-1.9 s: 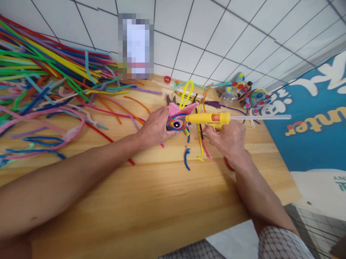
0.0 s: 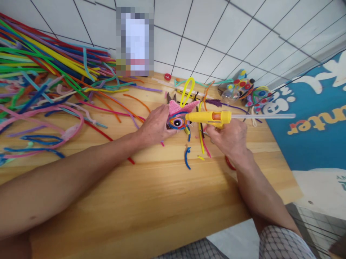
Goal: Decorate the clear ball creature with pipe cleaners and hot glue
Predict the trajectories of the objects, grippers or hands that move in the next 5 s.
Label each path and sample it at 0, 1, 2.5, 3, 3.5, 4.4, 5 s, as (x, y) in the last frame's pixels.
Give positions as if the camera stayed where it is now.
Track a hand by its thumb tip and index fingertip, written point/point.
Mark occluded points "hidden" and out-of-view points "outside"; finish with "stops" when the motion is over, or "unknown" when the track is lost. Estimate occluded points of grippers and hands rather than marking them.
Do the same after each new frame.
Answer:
yellow hot glue gun: (213, 117) (214, 116) (219, 115) (219, 115) (219, 115) (262, 132) (258, 135)
right hand: (211, 125)/(211, 125) (211, 125)/(214, 129) (215, 123)/(219, 127) (216, 123)/(219, 126) (215, 123)/(220, 126) (253, 134)/(254, 136) (217, 160)/(216, 159)

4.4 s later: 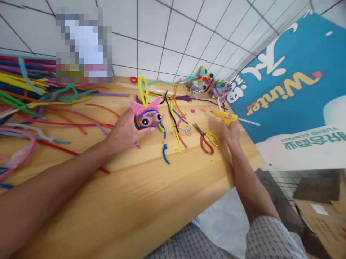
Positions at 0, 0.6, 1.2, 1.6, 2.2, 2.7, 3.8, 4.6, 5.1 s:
short yellow pipe cleaner piece: (178, 151) (178, 151) (177, 122) (152, 114) (150, 115) (149, 116) hidden hidden hidden
right hand: (220, 120)/(222, 122) (192, 149)/(192, 149) (182, 125)/(183, 128) (159, 113)/(157, 116) (156, 113)/(156, 117) (161, 121)/(151, 113) (152, 129)/(147, 117) (154, 129)/(150, 117) (154, 130)/(150, 116)

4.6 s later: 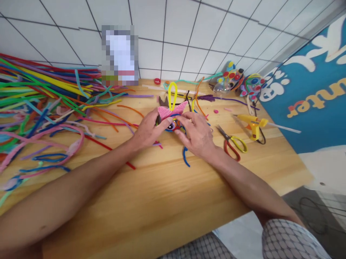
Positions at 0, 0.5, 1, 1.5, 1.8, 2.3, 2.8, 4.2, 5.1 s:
left hand: (172, 118)/(172, 115) (171, 117)/(170, 115) (170, 114)/(170, 114) (170, 117)/(170, 116) (170, 116)/(170, 116) (168, 113)/(169, 117) (170, 115)/(170, 115) (174, 126)/(165, 112) (172, 126)/(165, 113)
right hand: (176, 130)/(173, 118) (176, 131)/(173, 117) (174, 132)/(170, 117) (173, 133)/(169, 117) (173, 133)/(171, 115) (173, 133)/(170, 117) (173, 132)/(170, 117) (173, 129)/(171, 121) (207, 135)/(205, 138)

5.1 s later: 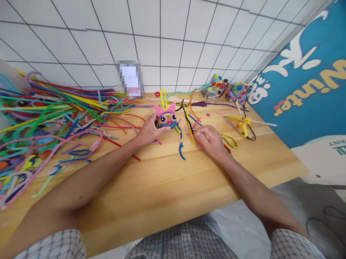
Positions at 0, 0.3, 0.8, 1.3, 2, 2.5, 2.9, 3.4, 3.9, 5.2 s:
left hand: (170, 128)/(163, 117) (169, 127)/(163, 119) (169, 129)/(163, 119) (167, 127)/(161, 119) (170, 127)/(162, 114) (169, 127)/(160, 115) (171, 127)/(162, 115) (170, 130)/(162, 114) (156, 111)/(149, 106) (189, 179)/(188, 184)
right hand: (197, 132)/(197, 135) (196, 133)/(196, 136) (197, 134)/(197, 136) (199, 132)/(198, 134) (198, 135)/(196, 139) (195, 137)/(193, 139) (195, 138)/(193, 141) (196, 137)/(195, 139) (197, 135)/(196, 138) (197, 122)/(195, 124)

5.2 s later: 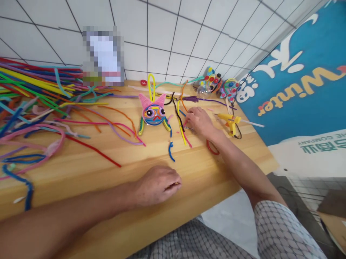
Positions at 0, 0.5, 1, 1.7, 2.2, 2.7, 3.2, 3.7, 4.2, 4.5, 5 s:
pink pipe cleaner: (187, 140) (204, 100) (211, 81) (194, 124) (194, 124) (194, 124) (194, 124) (194, 124) (198, 122) (202, 126) (224, 143)
black pipe cleaner: (180, 117) (190, 101) (205, 72) (188, 113) stops
left hand: (179, 183)/(177, 188) (178, 183)/(177, 187) (178, 183)/(176, 187) (179, 183)/(176, 188) (179, 183)/(176, 189) (179, 182)/(177, 189) (179, 182)/(177, 188) (178, 183)/(175, 189) (178, 182)/(176, 188) (197, 161)/(198, 159) (198, 129)/(197, 132)
right hand: (188, 119)/(186, 120) (214, 94)/(210, 97) (226, 70)/(220, 74) (209, 92)/(200, 92) (169, 158)/(169, 160) (170, 157)/(172, 159) (173, 155)/(173, 156) (222, 140)/(219, 139) (201, 133)/(201, 136) (209, 137)/(206, 137) (232, 149)/(230, 154)

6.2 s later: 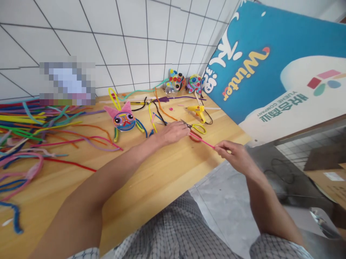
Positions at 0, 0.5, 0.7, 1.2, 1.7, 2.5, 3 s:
pink pipe cleaner: (204, 142) (219, 141) (203, 144) (168, 153) (146, 156) (153, 154) (158, 143)
left hand: (190, 133)/(187, 135) (175, 98)/(182, 95) (181, 93)/(183, 91) (160, 157)/(160, 162) (147, 160)/(149, 163) (149, 159)/(150, 160) (77, 190)/(82, 184)
right hand: (215, 147)/(216, 152) (233, 156)/(234, 162) (215, 153)/(215, 158) (180, 152)/(180, 156) (162, 151)/(161, 143) (173, 148)/(175, 148) (174, 147)/(172, 147)

